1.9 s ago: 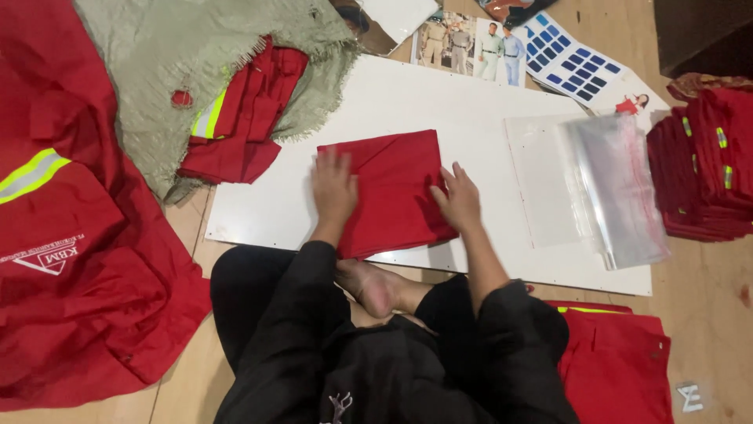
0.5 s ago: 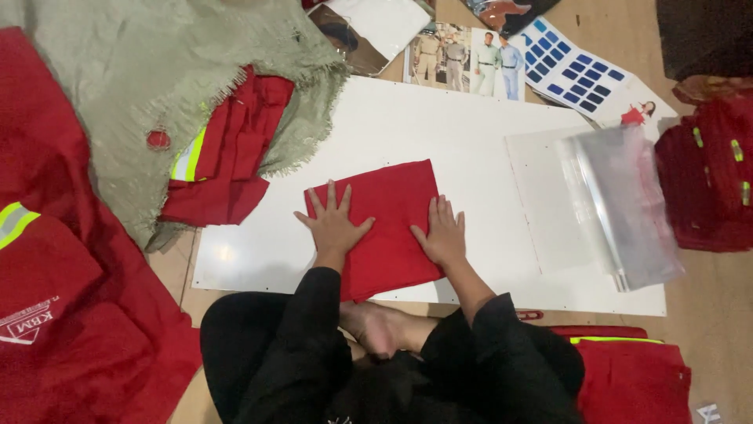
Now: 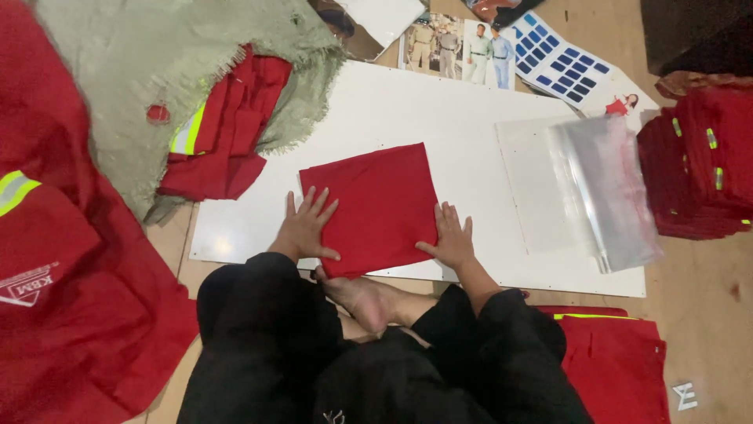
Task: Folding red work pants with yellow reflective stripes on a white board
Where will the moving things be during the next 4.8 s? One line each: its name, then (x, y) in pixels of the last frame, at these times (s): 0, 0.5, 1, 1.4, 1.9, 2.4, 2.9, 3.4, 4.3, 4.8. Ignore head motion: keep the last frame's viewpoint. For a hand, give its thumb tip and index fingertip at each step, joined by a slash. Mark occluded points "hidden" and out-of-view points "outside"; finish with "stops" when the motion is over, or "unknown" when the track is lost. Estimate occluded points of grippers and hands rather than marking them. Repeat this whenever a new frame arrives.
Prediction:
red work pants with reflective stripes: (371, 210) (371, 210) (371, 210) (371, 210) (378, 211) (394, 193) (378, 206) stops
left hand: (345, 258)/(338, 203) (334, 256)/(323, 200) (340, 258)/(325, 201) (342, 260)/(325, 200) (334, 210)/(308, 201) (346, 204)/(338, 193) (301, 225)/(318, 214) (368, 220)/(350, 187) (360, 214)/(347, 188) (357, 216)/(345, 187)
right hand: (414, 241)/(436, 205) (312, 247)/(313, 209) (393, 174)/(414, 147) (398, 252)/(413, 217) (424, 191)/(439, 179) (447, 188)/(452, 168) (454, 217)/(451, 202) (357, 247)/(360, 219) (393, 181)/(409, 156) (398, 243)/(414, 212)

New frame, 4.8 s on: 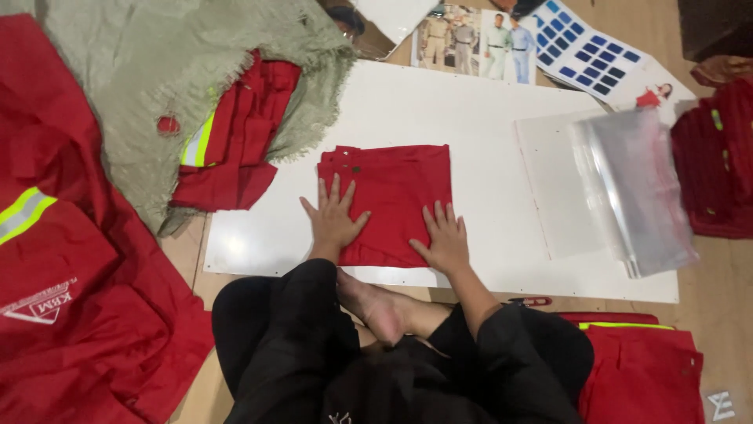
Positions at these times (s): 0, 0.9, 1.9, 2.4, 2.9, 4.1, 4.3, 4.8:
red work pants with reflective stripes: (387, 205) (407, 210) outside outside outside stops
left hand: (366, 214)/(353, 184) (357, 230)/(342, 225) (617, 361)/(630, 339) (604, 352)/(624, 331) (627, 402)/(645, 399) (580, 410)/(605, 386) (584, 413)/(608, 389) (610, 382)/(616, 369)
right hand: (409, 242)/(424, 208) (457, 238)/(459, 235) outside outside outside (636, 349)/(668, 340) (653, 350)/(673, 342) (678, 328)/(681, 321)

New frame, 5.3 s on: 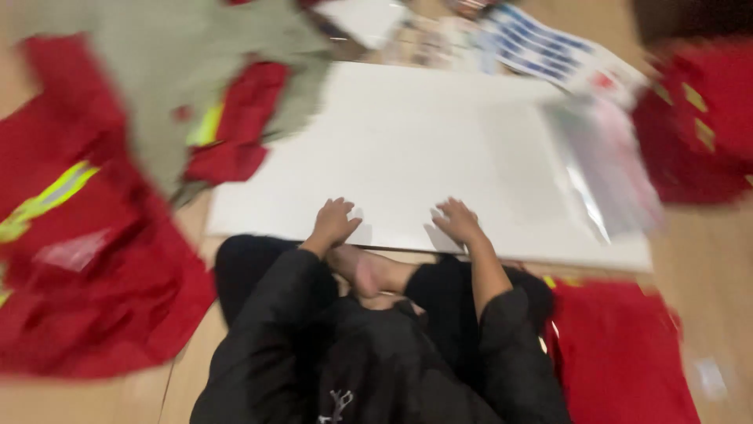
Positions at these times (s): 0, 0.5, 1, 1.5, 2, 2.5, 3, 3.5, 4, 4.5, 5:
red work pants with reflective stripes: (235, 124) (235, 124) (235, 124) (235, 124) (230, 120) (257, 153) (299, 170) (299, 171) (312, 170) (318, 167) (312, 173)
left hand: (359, 221)/(352, 206) (288, 206)/(280, 197) (286, 202)/(274, 197) (222, 155)/(217, 145) (205, 138)/(209, 141) (314, 199)/(318, 196) (369, 252)/(378, 245) (331, 236)/(324, 235) (348, 225)/(329, 213) (298, 211)/(297, 217) (361, 265)/(350, 219)
right hand: (434, 218)/(438, 206) (394, 225)/(403, 199) (404, 226)/(412, 201) (401, 227)/(411, 202) (400, 231)/(412, 203) (404, 228)/(413, 202) (407, 233)/(415, 211) (362, 242)/(382, 208) (393, 223)/(395, 222) (392, 236)/(401, 216) (388, 232)/(397, 212)

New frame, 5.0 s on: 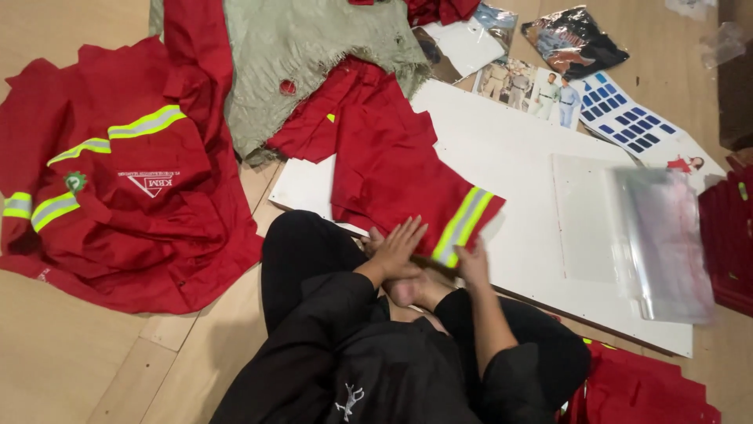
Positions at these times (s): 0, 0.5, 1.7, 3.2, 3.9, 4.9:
red work pants with reflective stripes: (394, 171) (369, 152) (427, 186) (431, 198) (441, 201) (440, 205)
left hand: (421, 270)/(425, 222) (307, 187)/(296, 184) (329, 178)/(312, 163) (404, 222)/(405, 213) (410, 262)/(413, 260) (420, 260)/(422, 239)
right hand: (453, 247)/(465, 232) (441, 218)/(451, 211) (539, 264)/(546, 267) (564, 247)/(568, 257) (427, 215)/(430, 208) (448, 241)/(449, 233)

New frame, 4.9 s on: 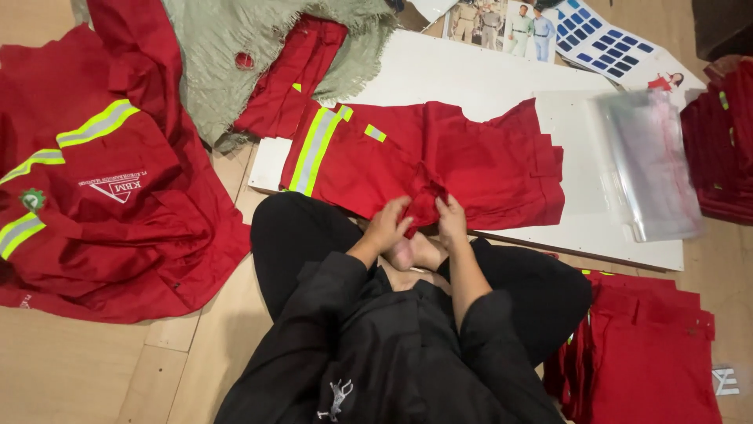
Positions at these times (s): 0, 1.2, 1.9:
left hand: (412, 222)/(410, 200) (402, 207)/(391, 192) (397, 211)/(389, 202)
right hand: (437, 198)/(436, 190) (448, 194)/(452, 185) (465, 202)/(471, 193)

